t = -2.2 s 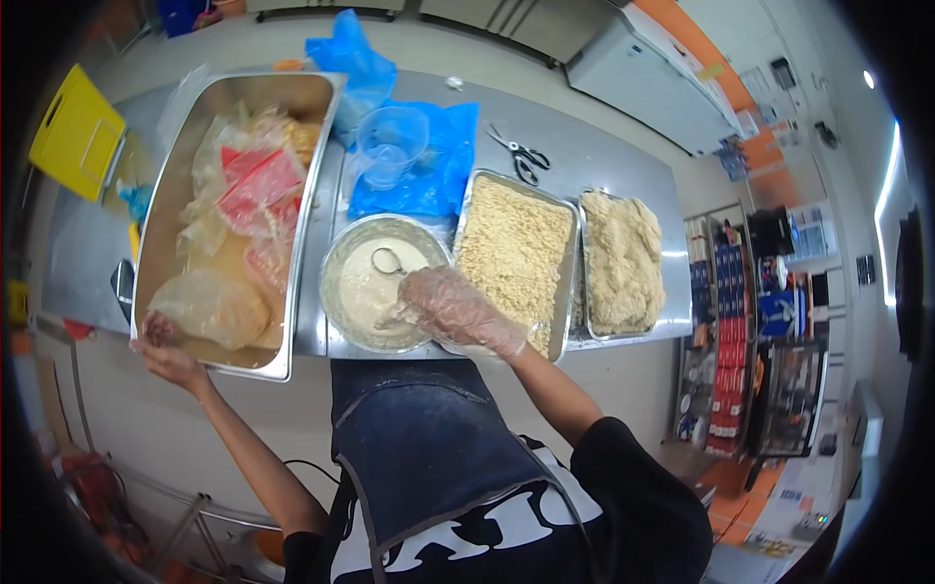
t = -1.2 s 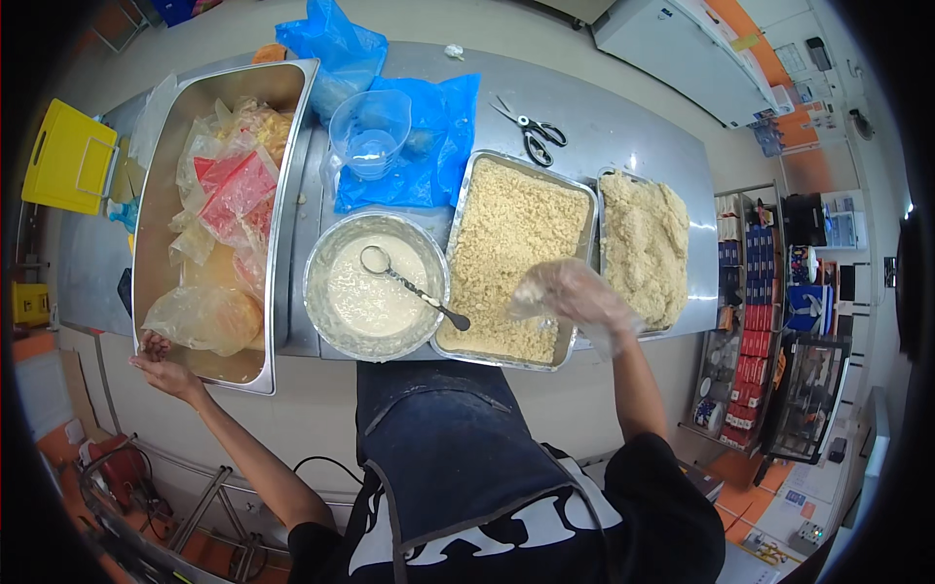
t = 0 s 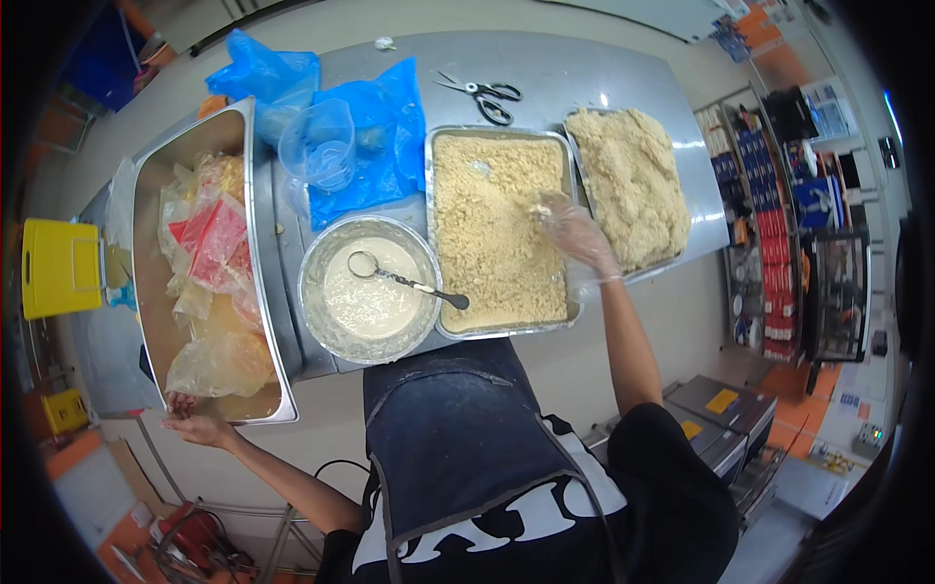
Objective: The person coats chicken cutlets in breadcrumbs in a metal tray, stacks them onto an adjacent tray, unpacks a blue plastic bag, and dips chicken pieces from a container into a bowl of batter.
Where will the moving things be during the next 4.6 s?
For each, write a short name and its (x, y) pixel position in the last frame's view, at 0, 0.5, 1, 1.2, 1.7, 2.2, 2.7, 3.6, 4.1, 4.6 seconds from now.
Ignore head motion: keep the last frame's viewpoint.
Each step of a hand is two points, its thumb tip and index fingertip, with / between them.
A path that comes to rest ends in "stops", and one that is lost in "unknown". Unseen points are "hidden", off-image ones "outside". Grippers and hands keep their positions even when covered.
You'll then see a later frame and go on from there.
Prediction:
right hand: (535, 215)/(540, 195) (500, 311)/(540, 263) (532, 273)/(540, 261) (542, 252)/(549, 239) (493, 299)/(519, 277) (459, 190)/(458, 171) (506, 168)/(514, 151) (470, 170)/(481, 146) (476, 207)/(473, 173) (531, 241)/(521, 210)

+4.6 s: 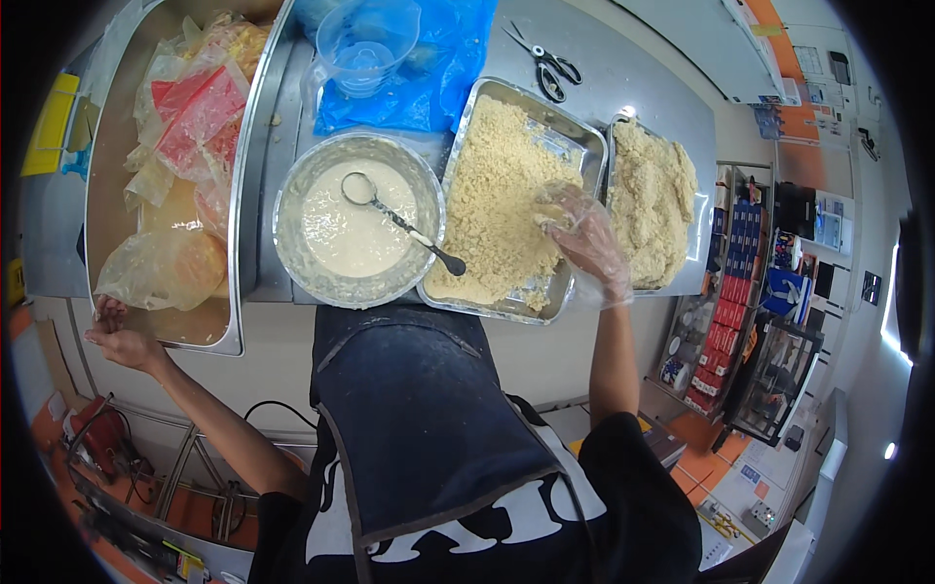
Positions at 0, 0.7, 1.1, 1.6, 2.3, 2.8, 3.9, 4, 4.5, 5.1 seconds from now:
left hand: (87, 334)/(105, 290) (91, 344)/(104, 317) (107, 346)/(98, 366) (119, 334)/(101, 349) (96, 355)/(98, 361) (105, 335)/(96, 350) (86, 344)/(93, 331) (83, 355)/(92, 344) (88, 365)/(99, 320) (94, 340)/(109, 290)
right hand: (545, 227)/(548, 193) (525, 176)/(547, 144) (508, 168)/(532, 138) (517, 167)/(538, 145) (509, 167)/(545, 144) (501, 188)/(538, 158) (478, 208)/(528, 171) (477, 210)/(528, 172) (517, 209)/(530, 147) (536, 219)/(525, 174)

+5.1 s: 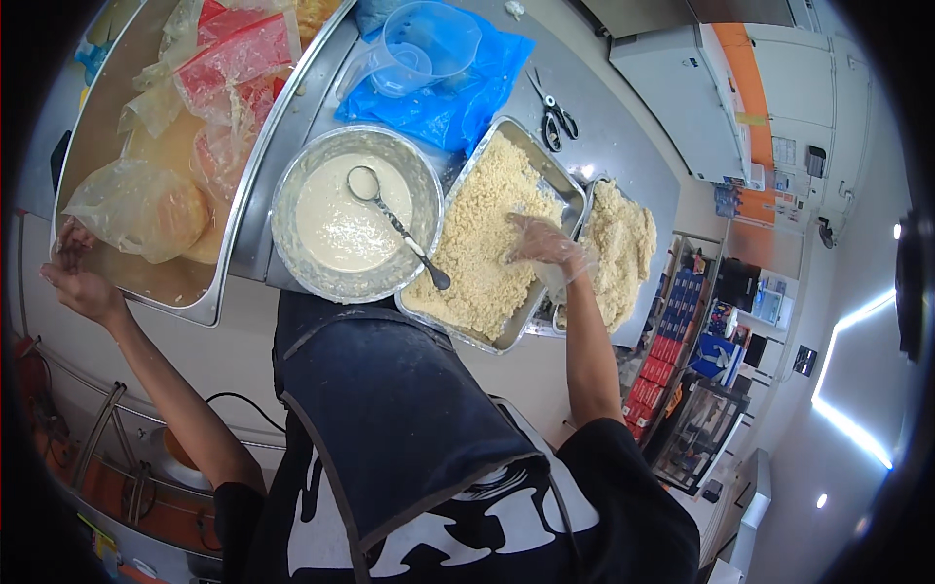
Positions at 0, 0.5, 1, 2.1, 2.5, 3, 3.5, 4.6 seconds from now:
chicken cutlet: (505, 245) (524, 230) (503, 254) hidden hidden hidden hidden hidden
right hand: (511, 252)/(507, 209) (546, 241)/(549, 200) (508, 277)/(550, 237) (443, 302)/(493, 287) (478, 285)/(498, 269) (526, 242)/(540, 222) (475, 179)/(490, 147) (449, 290)/(442, 261)

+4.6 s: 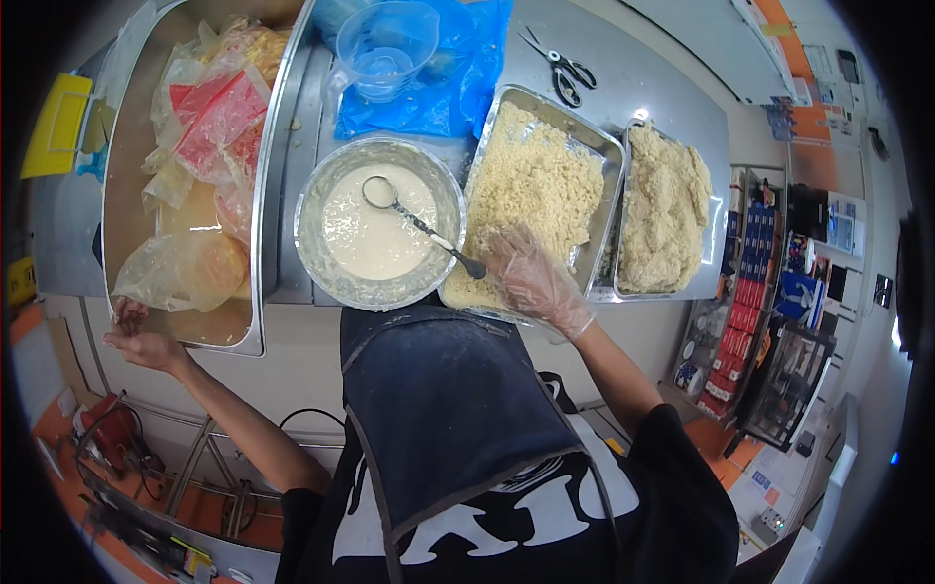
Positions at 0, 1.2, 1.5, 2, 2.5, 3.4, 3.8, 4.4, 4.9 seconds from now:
left hand: (105, 336)/(126, 291) (99, 327)/(125, 285) (99, 326)/(124, 283) (102, 331)/(125, 286) (102, 329)/(125, 286) (104, 336)/(124, 293) (107, 347)/(125, 307) (125, 332)/(115, 352) (127, 335)/(118, 353)
right hand: (495, 275)/(483, 247) (505, 289)/(539, 262) (474, 285)/(509, 241) (517, 276)/(534, 256) (522, 280)/(563, 261) (565, 231)/(573, 214) (536, 185)/(554, 151) (506, 187)/(542, 149) (532, 168)/(554, 142)

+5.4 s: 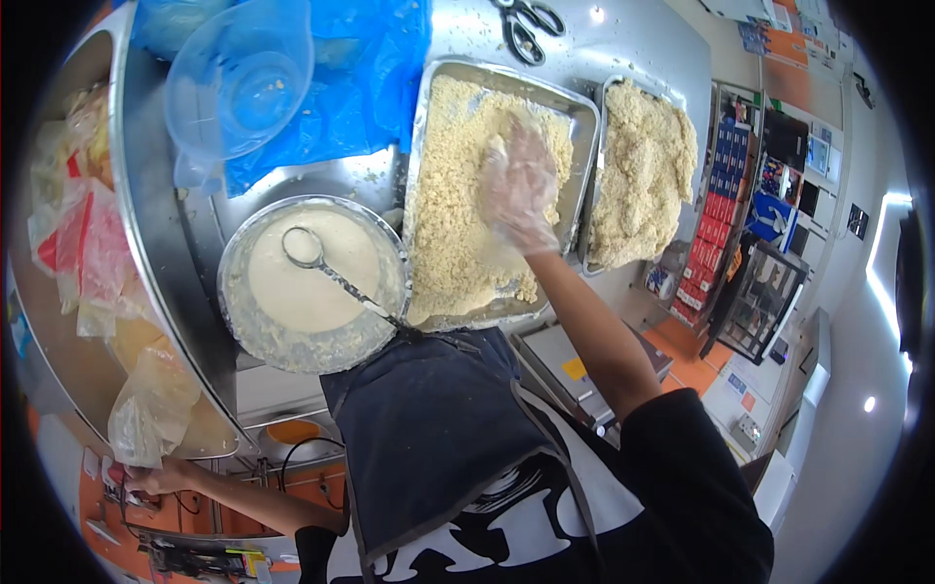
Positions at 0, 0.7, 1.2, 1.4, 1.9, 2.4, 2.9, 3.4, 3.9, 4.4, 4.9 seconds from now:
chicken cutlet: hidden hidden (482, 163) (479, 158) (468, 143) (491, 139) (495, 141) (505, 133) (527, 137) (576, 174) (663, 196)
left hand: (131, 439)/(131, 457) (121, 443)/(123, 443) (113, 457)/(115, 416) (112, 452)/(114, 410) (112, 444)/(113, 407) (106, 443)/(109, 404) (104, 442)/(110, 408) (101, 435)/(104, 397) stops
right hand: (488, 155)/(517, 116) (444, 184)/(497, 132) (487, 182)/(510, 114) (500, 195)/(493, 124) (499, 171)/(483, 129) (503, 175)/(512, 116) (513, 173)/(519, 112) (519, 168)/(534, 105) (542, 173)/(565, 112) (596, 211)/(614, 152) (684, 215)/(702, 180)

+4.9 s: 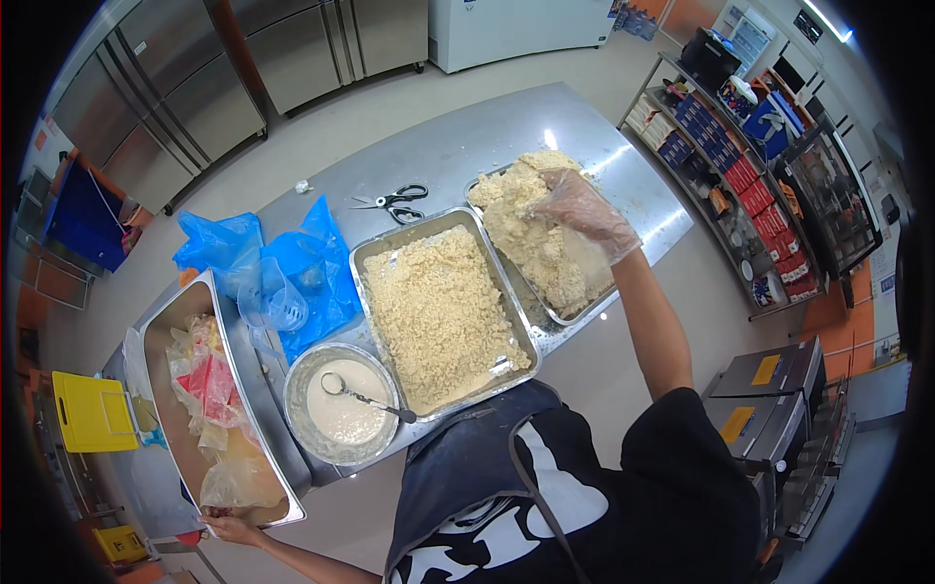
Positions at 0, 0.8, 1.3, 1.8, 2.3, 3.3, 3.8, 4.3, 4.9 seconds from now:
chicken cutlet: (516, 216) (617, 185) (607, 195) (581, 209) (575, 222) (539, 211) stops
right hand: (528, 210)/(542, 176) (631, 172)/(628, 159) (619, 181)/(623, 160) (582, 191)/(579, 179) (583, 215)/(588, 197) (557, 192)/(574, 183) (545, 189)/(566, 158) (534, 218)/(542, 179) (552, 211)/(558, 198)

